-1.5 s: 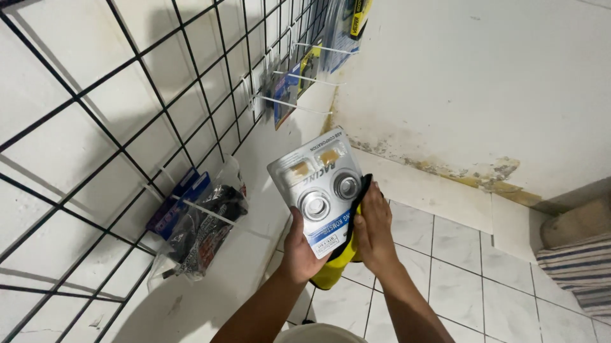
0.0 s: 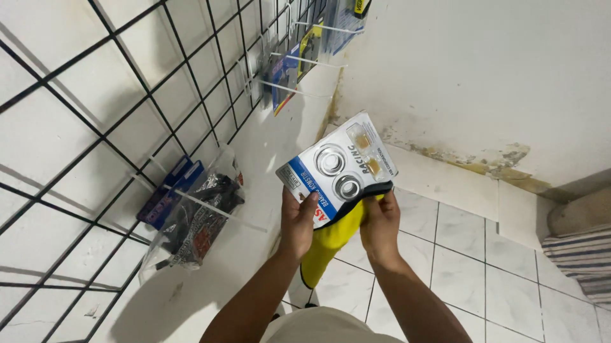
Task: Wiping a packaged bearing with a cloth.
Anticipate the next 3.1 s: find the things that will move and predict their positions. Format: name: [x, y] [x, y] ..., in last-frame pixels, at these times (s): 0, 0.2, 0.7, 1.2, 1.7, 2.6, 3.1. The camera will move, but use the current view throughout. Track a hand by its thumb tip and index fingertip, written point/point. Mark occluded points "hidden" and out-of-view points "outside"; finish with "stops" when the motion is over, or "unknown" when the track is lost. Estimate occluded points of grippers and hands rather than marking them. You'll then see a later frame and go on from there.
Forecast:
yellow and black cloth: [336, 232] [330, 235] [339, 227] [336, 230] [348, 219] [340, 231] [336, 229]
left hand: [318, 197]/[297, 174] [321, 198]/[300, 176] [323, 199]/[299, 177] [322, 195]/[298, 174] [313, 199]/[292, 173] [315, 203]/[294, 177] [312, 209]/[305, 186]
right hand: [363, 196]/[368, 188] [340, 214]/[348, 203] [354, 203]/[367, 189] [342, 208]/[356, 188] [376, 190]/[379, 184] [367, 201]/[369, 196] [361, 204]/[359, 196]

